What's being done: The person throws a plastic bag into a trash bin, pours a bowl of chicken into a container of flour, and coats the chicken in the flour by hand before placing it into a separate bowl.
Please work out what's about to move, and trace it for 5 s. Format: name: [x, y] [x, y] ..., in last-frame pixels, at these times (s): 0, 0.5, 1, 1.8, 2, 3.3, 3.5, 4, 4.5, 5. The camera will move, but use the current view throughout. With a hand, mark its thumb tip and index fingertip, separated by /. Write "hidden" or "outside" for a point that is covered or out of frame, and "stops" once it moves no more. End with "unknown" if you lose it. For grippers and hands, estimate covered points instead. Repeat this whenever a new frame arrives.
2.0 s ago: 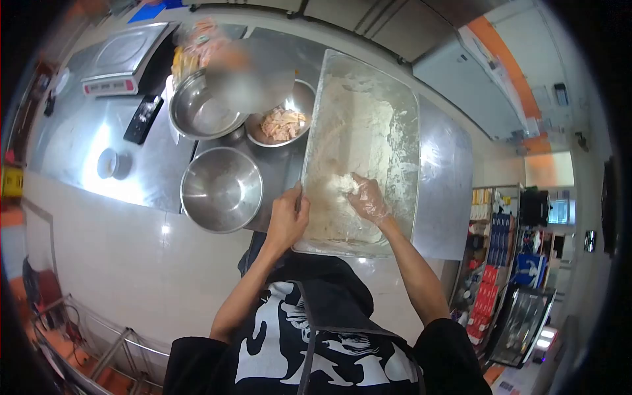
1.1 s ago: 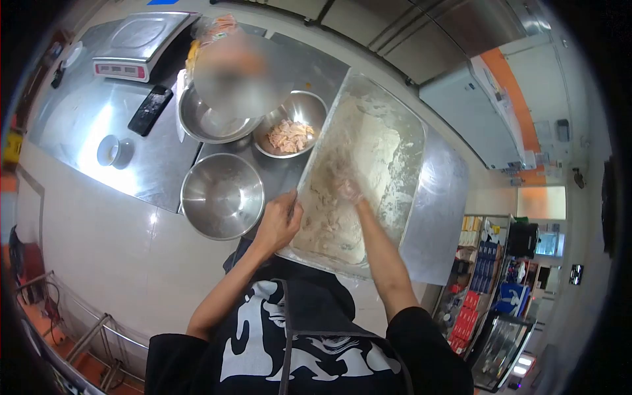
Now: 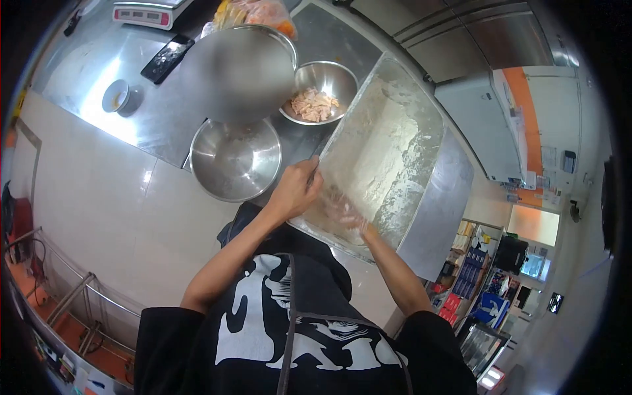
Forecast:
flour-coated chicken pieces: [334, 207] [338, 215] [332, 215] [357, 185] [337, 206] [336, 218] [351, 222] [335, 212] [355, 186] [346, 197]
left hand: [318, 172]/[317, 161] [318, 170]/[317, 158] [321, 179]/[320, 166] [324, 181]/[321, 176] stops
right hand: [327, 205]/[325, 186] [340, 221]/[338, 207] [316, 201]/[317, 185] [352, 183]/[352, 158] [320, 185]/[327, 160] [346, 208]/[343, 196] [358, 207]/[354, 200] [317, 197]/[318, 181] [362, 192]/[357, 176] [337, 189]/[334, 166]

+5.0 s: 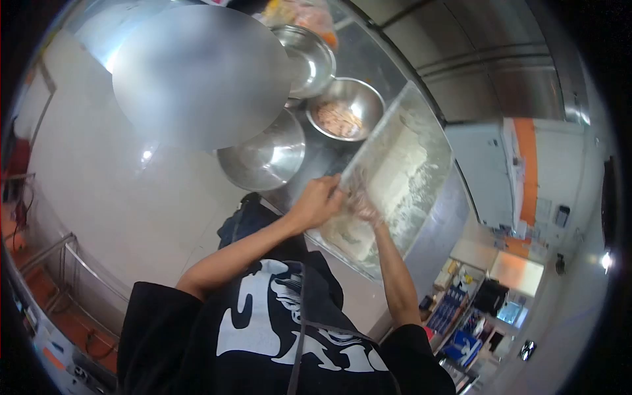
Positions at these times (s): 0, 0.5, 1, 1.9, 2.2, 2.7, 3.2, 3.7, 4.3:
flour-coated chicken pieces: [351, 209] [343, 221] [365, 190] [351, 233] [343, 226] [381, 199] [390, 195] [336, 215] [400, 212]
right hand: [343, 201]/[344, 178] [337, 213]/[337, 199] [375, 190]/[369, 179] [369, 222]/[368, 212] [333, 207]/[327, 197] [364, 205]/[364, 193] [372, 204]/[367, 170] [314, 220]/[319, 199] [375, 205]/[380, 179]

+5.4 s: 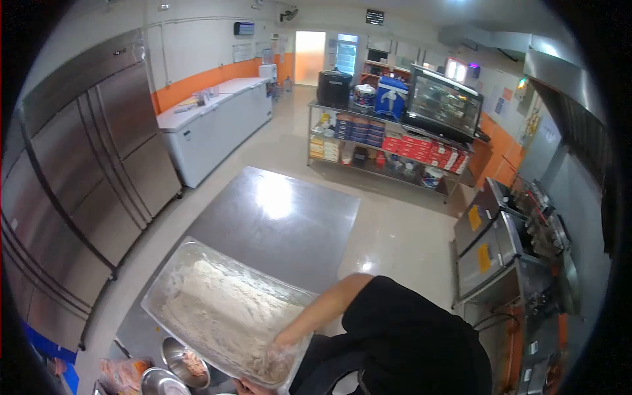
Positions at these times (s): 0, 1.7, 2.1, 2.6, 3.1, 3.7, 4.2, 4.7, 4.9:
right hand: [274, 364]/[272, 363] [230, 310]/[226, 314] [200, 287]/[202, 278] [187, 303]/[180, 296] [177, 301]/[169, 301] [196, 288]/[197, 279] [187, 309]/[182, 306] [229, 340]/[223, 341] [246, 350]/[238, 354]

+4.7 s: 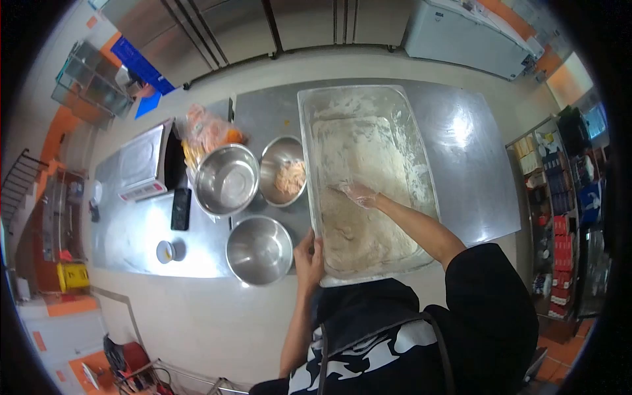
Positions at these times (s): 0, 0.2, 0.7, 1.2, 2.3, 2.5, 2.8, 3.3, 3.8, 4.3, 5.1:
flour-coated chicken pieces: [354, 237] [358, 246] [339, 252] [333, 233] [350, 251] [377, 242] [368, 246] [361, 249] [346, 209] [349, 255] [373, 244]
right hand: [339, 193]/[331, 188] [342, 217]/[331, 210] [350, 264]/[331, 234] [347, 229]/[335, 219] [351, 239]/[341, 229] [377, 213]/[369, 205] [379, 221]/[376, 213] [350, 223]/[343, 218] [354, 203]/[345, 189] [350, 252]/[339, 236] [379, 221]/[374, 212]

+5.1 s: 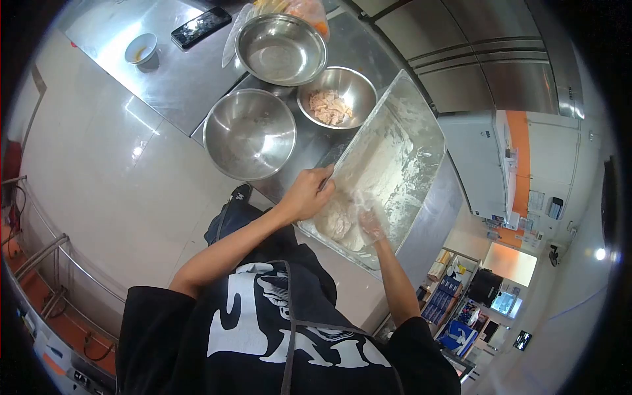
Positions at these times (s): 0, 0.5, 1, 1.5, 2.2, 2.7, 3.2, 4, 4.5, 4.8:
flour-coated chicken pieces: [340, 219] [331, 215] [360, 182] [336, 214] [332, 215] [342, 186] [333, 211] [334, 215] [370, 182] [374, 175]
right hand: [352, 206]/[352, 195] [329, 183]/[321, 177] [350, 173]/[348, 162] [338, 204]/[335, 192] [332, 182]/[326, 176] [346, 158]/[351, 143] [330, 196]/[328, 181] [326, 185]/[319, 174] [372, 193]/[377, 176] [377, 175]/[383, 153]

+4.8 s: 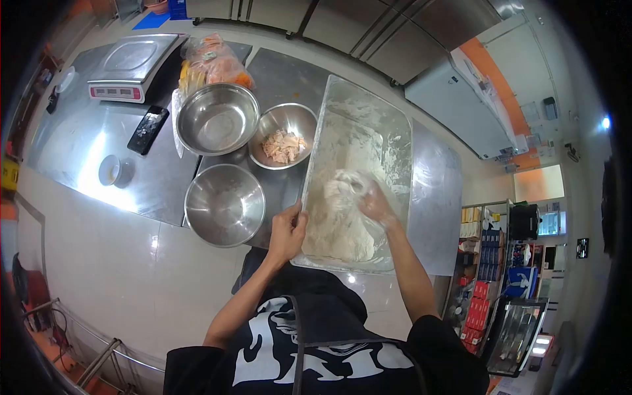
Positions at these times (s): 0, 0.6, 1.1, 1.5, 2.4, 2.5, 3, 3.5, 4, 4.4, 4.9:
flour-coated chicken pieces: [341, 191] [319, 233] [316, 234] [341, 241] [338, 197] [341, 199] [356, 216] [336, 228] [342, 243] [354, 242] [334, 233]
right hand: [344, 189]/[340, 167] [321, 237]/[315, 215] [318, 240]/[310, 226] [326, 229]/[319, 215] [335, 208]/[333, 190] [347, 212]/[345, 190] [343, 184]/[341, 179] [324, 229]/[319, 214] [345, 235]/[341, 223] [360, 227]/[362, 223] [325, 202]/[323, 193]

